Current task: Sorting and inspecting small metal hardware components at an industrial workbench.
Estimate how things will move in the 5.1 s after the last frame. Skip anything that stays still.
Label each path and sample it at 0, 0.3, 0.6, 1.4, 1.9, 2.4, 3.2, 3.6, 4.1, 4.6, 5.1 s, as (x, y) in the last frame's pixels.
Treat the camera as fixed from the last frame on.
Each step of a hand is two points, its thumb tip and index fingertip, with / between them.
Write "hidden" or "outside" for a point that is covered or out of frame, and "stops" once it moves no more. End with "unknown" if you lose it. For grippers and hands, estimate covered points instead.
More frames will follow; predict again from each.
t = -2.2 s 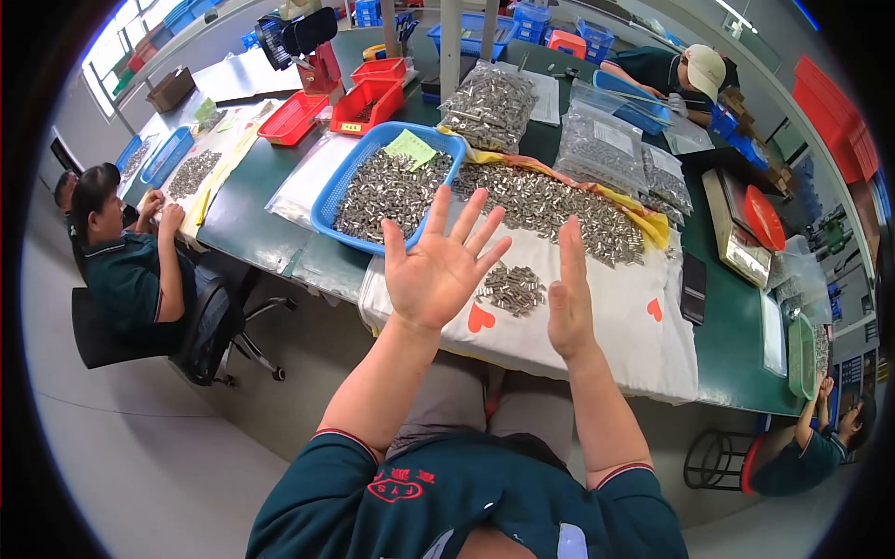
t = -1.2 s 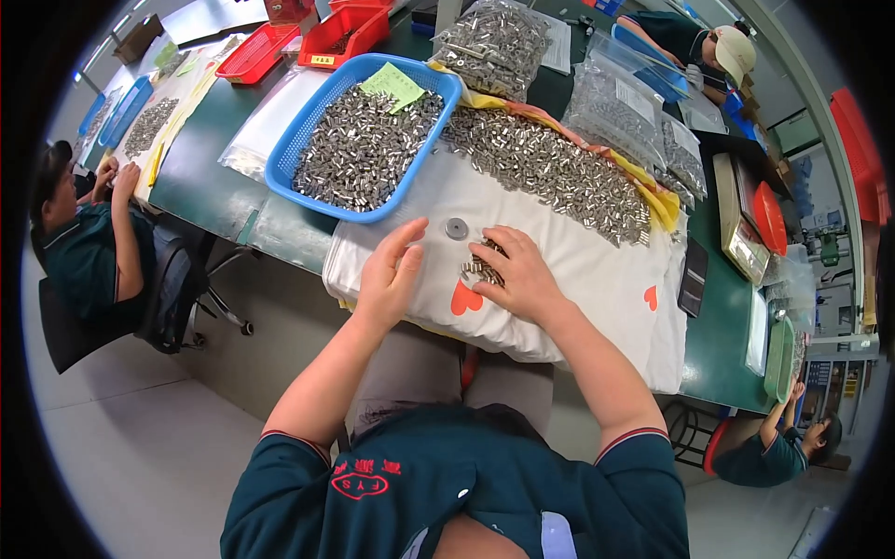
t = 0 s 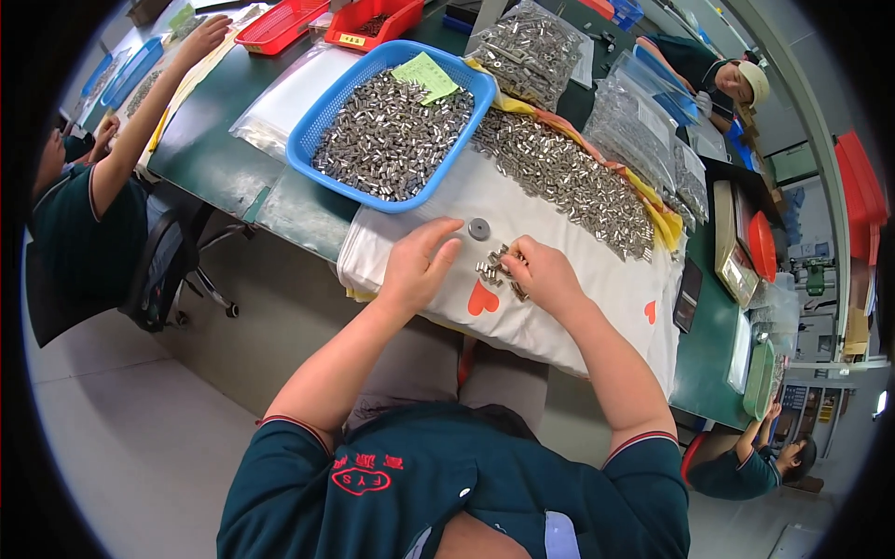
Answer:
handful of small metal sleeves: (499, 271) (504, 268) (504, 268) (487, 272) (536, 283) (541, 285) (492, 347) (494, 349) (482, 354) (499, 354) (503, 354)
left hand: (457, 243)/(456, 222) (459, 248)/(460, 228) (456, 250)/(459, 233) (444, 318)/(457, 328) (464, 316)/(484, 325) (476, 317)/(499, 322) (495, 318)/(514, 329) (499, 322)/(517, 328) (495, 328)/(513, 334) (502, 327)/(520, 337) (504, 322)/(524, 334)
right hand: (504, 261)/(515, 258) (504, 248)/(515, 249) (446, 139)/(458, 142) (494, 253)/(498, 239) (481, 277)/(486, 265) (476, 327)/(479, 315) (528, 312)/(530, 298) (519, 310)/(524, 300) (498, 354)/(498, 343) (543, 284)/(549, 268) (526, 317)/(536, 298)

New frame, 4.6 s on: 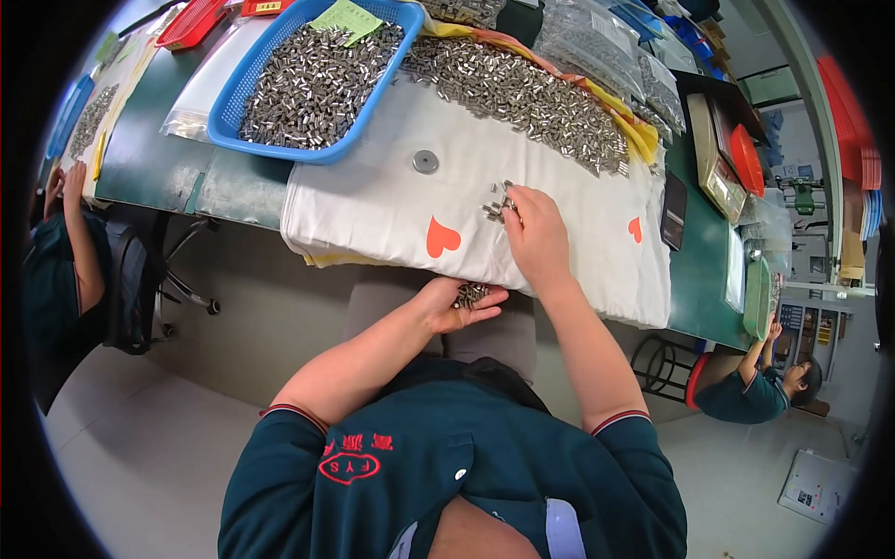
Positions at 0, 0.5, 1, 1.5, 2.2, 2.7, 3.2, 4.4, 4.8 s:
handful of small metal sleeves: (471, 295) (476, 293) (480, 295) (476, 294) (467, 295) (471, 294) (462, 295) (305, 66) hidden
left hand: (474, 264)/(495, 273) (475, 258)/(499, 268) (482, 262)/(505, 273) (479, 260)/(500, 267) (470, 262)/(492, 268) (472, 264)/(495, 269) (474, 264)/(494, 268) (294, 32)/(314, 39) (320, 42)/(322, 33)
right hand: (509, 210)/(513, 192) (496, 250)/(503, 227) (497, 270)/(504, 246) (498, 281)/(497, 259) (487, 275)/(487, 257) (479, 228)/(482, 211) (468, 309)/(466, 292) (561, 263)/(557, 251) (521, 193)/(518, 182)

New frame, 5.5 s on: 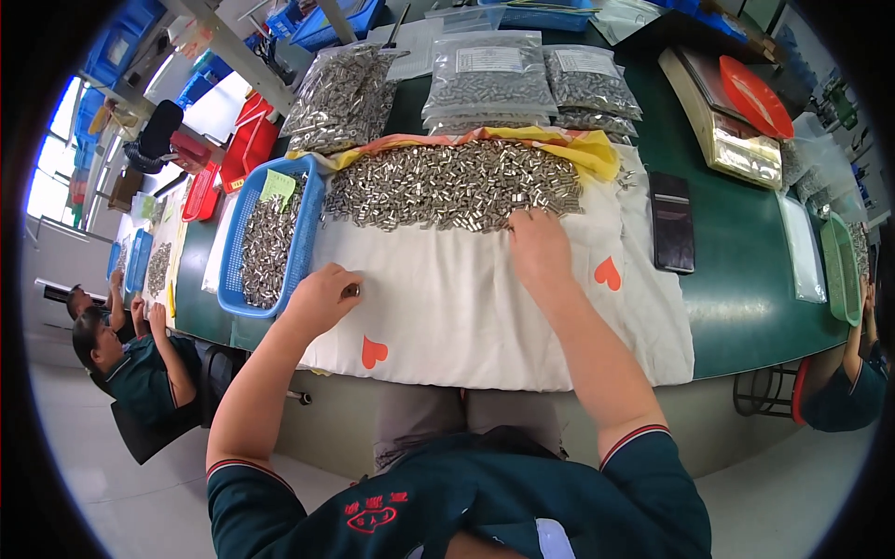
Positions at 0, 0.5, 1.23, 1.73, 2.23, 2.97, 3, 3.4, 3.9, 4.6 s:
round metal ring gauge: (351, 291) (341, 288) (437, 278) (421, 245) (429, 255) (435, 268) (436, 266) (427, 259) (433, 260) (440, 283)
left hand: (356, 298)/(357, 284) (349, 297)/(348, 282) (436, 291)/(452, 271) (412, 252)/(426, 228) (422, 265)/(434, 240) (429, 278)/(442, 255) (429, 278)/(443, 254) (423, 271)/(435, 247) (427, 273)/(438, 248) (434, 296)/(445, 270)
right hand: (517, 234)/(518, 227) (498, 233)/(496, 227) (526, 228)/(528, 224) (440, 254)/(439, 246) (440, 261)/(438, 253) (461, 236)/(460, 231) (461, 232)/(460, 227) (463, 238)/(461, 231) (441, 265)/(440, 258) (447, 234)/(446, 228)

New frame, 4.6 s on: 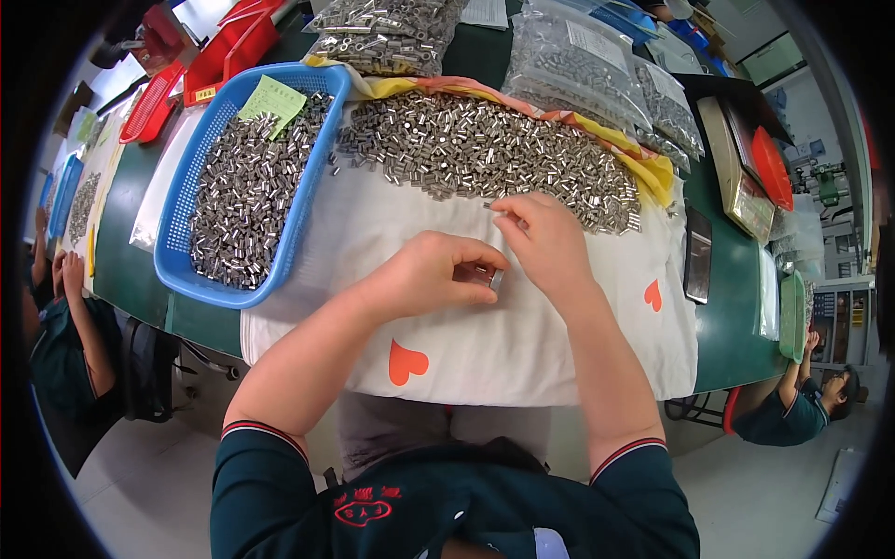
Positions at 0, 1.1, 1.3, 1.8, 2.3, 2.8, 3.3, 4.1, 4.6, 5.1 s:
round metal ring gauge: (495, 279) (488, 247) (487, 253) (499, 270) (502, 298) (493, 252) (490, 261) (493, 244) (491, 251) (498, 279)
small metal sleeve: (489, 205) (496, 248) (494, 252) (494, 264) (495, 275) (495, 287) stops
small metal sleeve: hidden hidden hidden hidden (517, 233) (502, 253) (498, 260) hidden hidden hidden
left hand: (486, 296)/(499, 263) (485, 264)/(491, 234) (485, 269)/(492, 239) (489, 289)/(503, 259) (493, 313)/(512, 282) (487, 270)/(499, 238) (490, 279)/(498, 249) (489, 262)/(496, 233) (489, 268)/(495, 239) (492, 297)/(505, 266)
right hand: (504, 220)/(502, 211) (505, 255)/(505, 248) (510, 262)/(510, 252) (529, 218)/(528, 209) (524, 240)/(522, 234) (513, 261)/(511, 252) (515, 257)/(514, 249) (519, 247)/(519, 239) (510, 262)/(511, 252) (552, 230)/(553, 226)

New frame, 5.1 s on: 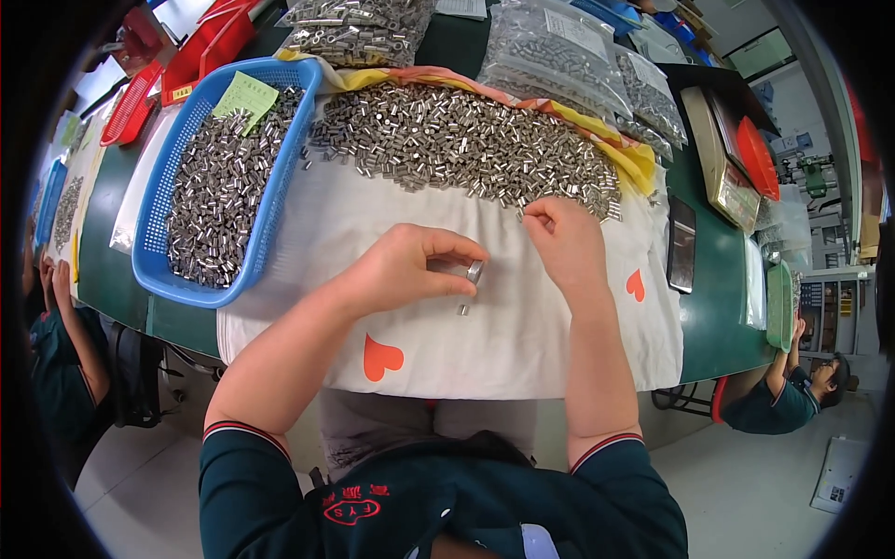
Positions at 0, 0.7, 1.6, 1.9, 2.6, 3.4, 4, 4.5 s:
round metal ring gauge: (474, 271) (468, 242) (468, 235) (474, 264) (470, 242) (471, 253) (474, 257) (471, 244)
small metal sleeve: (522, 214) (477, 243) (475, 236) hidden hidden hidden hidden hidden
small metal sleeve: hidden hidden hidden (550, 209) (497, 235) (490, 241) hidden hidden
small metal sleeve: hidden hidden hidden hidden hidden hidden (514, 220) (480, 245)
left hand: (469, 289)/(481, 257) (465, 258)/(473, 227) (466, 253)/(472, 223) (467, 282)/(477, 249) (467, 261)/(474, 228) (468, 273)/(474, 243) (466, 275)/(477, 245) (467, 262)/(475, 231)
right hand: (531, 221)/(532, 216) (490, 251)/(486, 240) (490, 251)/(485, 241) (556, 218)/(553, 208) (510, 243)/(507, 236) (507, 242)/(505, 231) (528, 224)/(530, 219) (489, 253)/(488, 248)

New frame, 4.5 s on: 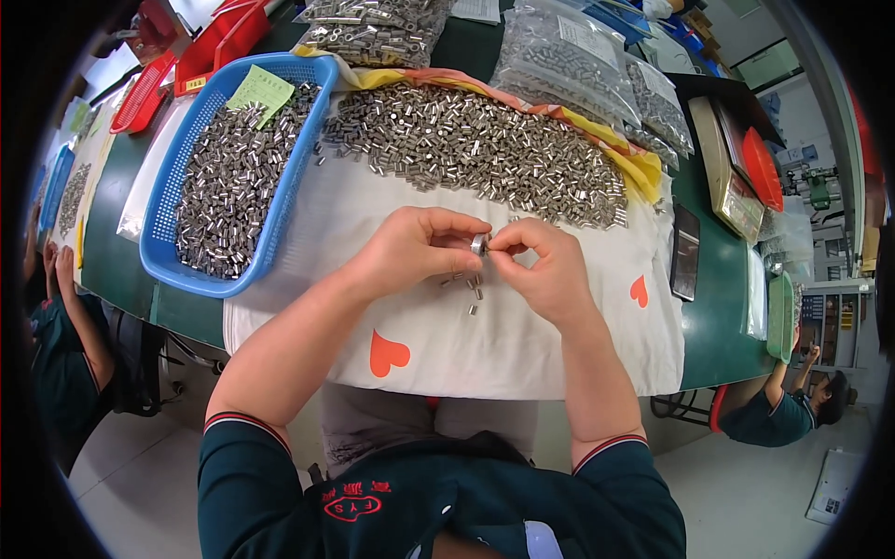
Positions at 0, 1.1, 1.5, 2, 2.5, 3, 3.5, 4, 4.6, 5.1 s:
round metal ring gauge: (480, 245) (480, 260) (477, 239) (479, 240) (486, 268) (479, 237) (469, 215) (485, 261) (470, 234) (476, 242)
small metal sleeve: hidden (514, 222) (485, 239) (489, 244) hidden hidden hidden hidden hidden hidden
small metal sleeve: hidden hidden hidden hidden (525, 218) (487, 239) hidden hidden hidden hidden
left hand: (475, 263)/(483, 232) (475, 277)/(484, 249) (473, 256)/(481, 228) (476, 260)/(481, 230) (481, 286)/(492, 256) (473, 251)/(481, 225) (467, 230)/(468, 202) (481, 275)/(492, 247) (469, 251)/(477, 220) (473, 259)/(478, 229)
right hand: (497, 254)/(496, 249) (525, 229)/(521, 224) (503, 245)/(498, 237) (498, 249)/(498, 240) (536, 220)/(538, 213) (497, 245)/(494, 238) (500, 228)/(496, 220) (491, 231)/(485, 222) (493, 245)/(492, 238) (491, 253)/(493, 244)

